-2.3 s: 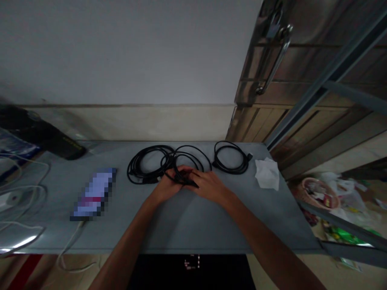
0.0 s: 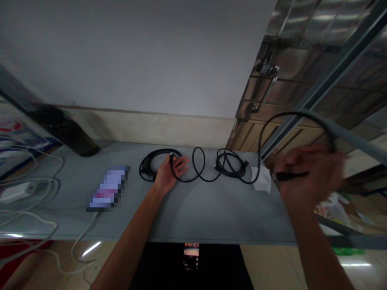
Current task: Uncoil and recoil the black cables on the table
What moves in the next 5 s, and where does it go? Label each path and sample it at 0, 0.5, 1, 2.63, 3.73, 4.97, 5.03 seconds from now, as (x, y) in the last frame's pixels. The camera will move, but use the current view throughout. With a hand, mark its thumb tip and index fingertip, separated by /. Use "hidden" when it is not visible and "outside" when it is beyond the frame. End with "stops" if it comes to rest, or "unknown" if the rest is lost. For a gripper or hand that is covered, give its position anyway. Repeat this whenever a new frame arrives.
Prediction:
black cable: (227, 165) (189, 165) (194, 162) (173, 158) (177, 157) (175, 153) (176, 153)
left hand: (170, 154)/(175, 161) (174, 154)/(182, 155) (185, 158)/(185, 160) unknown
right hand: (342, 156)/(308, 161) (180, 176)/(182, 174) (185, 183)/(186, 180) (190, 171)/(190, 164) (191, 167)/(193, 157) (192, 167)/(190, 153) (191, 167)/(190, 153)

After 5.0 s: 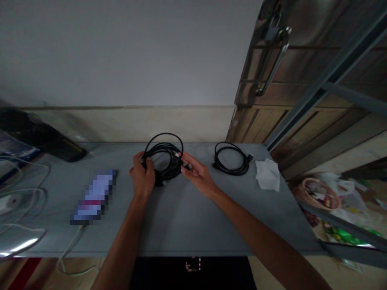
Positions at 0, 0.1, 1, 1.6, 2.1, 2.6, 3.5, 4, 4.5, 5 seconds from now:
black cable: (163, 153) (164, 153) (161, 153) (162, 153) (162, 153) (153, 152) (158, 160) (162, 158) stops
left hand: (150, 159)/(146, 153) (150, 158)/(146, 152) (150, 154)/(142, 150) (156, 153)/(160, 162) (147, 150)/(147, 166) (139, 149)/(141, 160) (144, 163)/(140, 155) unknown
right hand: (181, 170)/(180, 153) (181, 171)/(181, 153) (176, 177)/(180, 152) (177, 173)/(182, 151) (176, 175)/(181, 152) (176, 179)/(173, 175) (175, 181)/(172, 172) (176, 180)/(175, 161) stops

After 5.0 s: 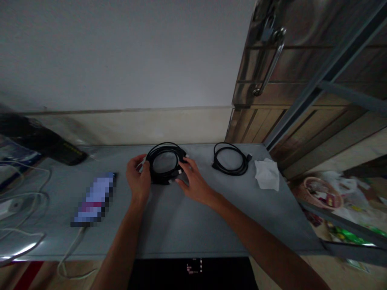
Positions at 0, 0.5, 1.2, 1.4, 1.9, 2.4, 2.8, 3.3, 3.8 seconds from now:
black cable: (231, 160) (231, 160) (231, 160) (231, 160) (231, 160) (231, 160) (229, 160) (234, 165) (244, 167)
white tissue: (267, 175) (267, 175) (267, 175) (267, 175) (267, 175) (267, 175) (267, 175) (274, 183) (283, 188)
left hand: (148, 161)/(145, 156) (150, 161)/(151, 157) (164, 164)/(163, 160) (180, 173)/(180, 163) (177, 174)/(183, 164) (181, 172)/(180, 163) (175, 169)/(178, 164) stops
right hand: (176, 180)/(176, 162) (176, 180)/(176, 161) (177, 180)/(177, 160) (182, 179)/(179, 158) (187, 168)/(183, 154) (231, 175)/(239, 159) (234, 180)/(236, 173) (231, 183)/(239, 181) (233, 183)/(239, 185)

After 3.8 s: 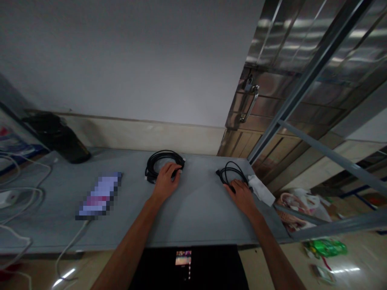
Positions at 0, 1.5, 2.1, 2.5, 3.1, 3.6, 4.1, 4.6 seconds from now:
black cable: (233, 176) (234, 176) (194, 161) (176, 167) (175, 162) (190, 152) (223, 158) (217, 158)
left hand: (179, 171)/(182, 168) (179, 170)/(182, 168) (170, 163)/(185, 164) (158, 157)/(165, 154) (159, 159)/(165, 152) (151, 160)/(154, 150) (148, 159)/(154, 153) (152, 159)/(158, 153)
right hand: (225, 186)/(229, 190) (230, 184)/(231, 186) (184, 178)/(190, 174) (172, 181)/(171, 179) (180, 174)/(178, 165) (227, 143)/(226, 159) unknown

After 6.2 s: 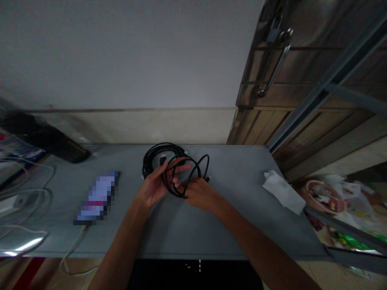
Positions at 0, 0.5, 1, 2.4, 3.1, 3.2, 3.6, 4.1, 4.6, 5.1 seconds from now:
black cable: (185, 175) (185, 173) (184, 174) (166, 164) hidden hidden hidden hidden hidden hidden
bundle of coiled black cables: (164, 161) (164, 161) (164, 161) (165, 164) (175, 164) (175, 165) (188, 166) (195, 169) stops
left hand: (169, 162)/(182, 158) (169, 164)/(184, 160) (174, 171)/(186, 161) (154, 161)/(153, 160) (165, 164)/(155, 154) (165, 164)/(158, 155) (176, 163)/(174, 157) (182, 167)/(181, 160) (177, 165)/(179, 160) (176, 165)/(179, 161)
right hand: (180, 193)/(178, 192) (178, 196)/(179, 194) (182, 198)/(183, 194) (185, 175)/(181, 166) (191, 170)/(190, 155) (193, 169)/(191, 155) (196, 161)/(202, 152) (210, 154)/(211, 150) (216, 152)/(215, 151) (219, 152)/(218, 150)

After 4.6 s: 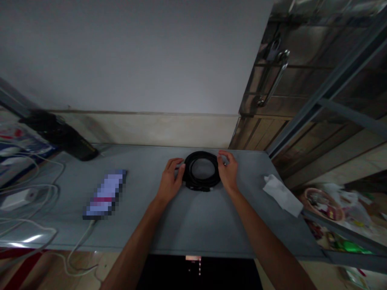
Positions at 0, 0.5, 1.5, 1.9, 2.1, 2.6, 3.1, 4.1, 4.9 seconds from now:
bundle of coiled black cables: (201, 170) (201, 170) (201, 170) (201, 170) (201, 170) (201, 170) (201, 170) (216, 161) (233, 164)
right hand: (220, 155)/(219, 154) (223, 155)/(221, 153) (224, 154)/(222, 153) (224, 154)/(222, 153) (224, 154)/(222, 153) (224, 154)/(222, 153) (223, 154)/(221, 153) (199, 179)/(207, 169) (243, 155)/(242, 162)

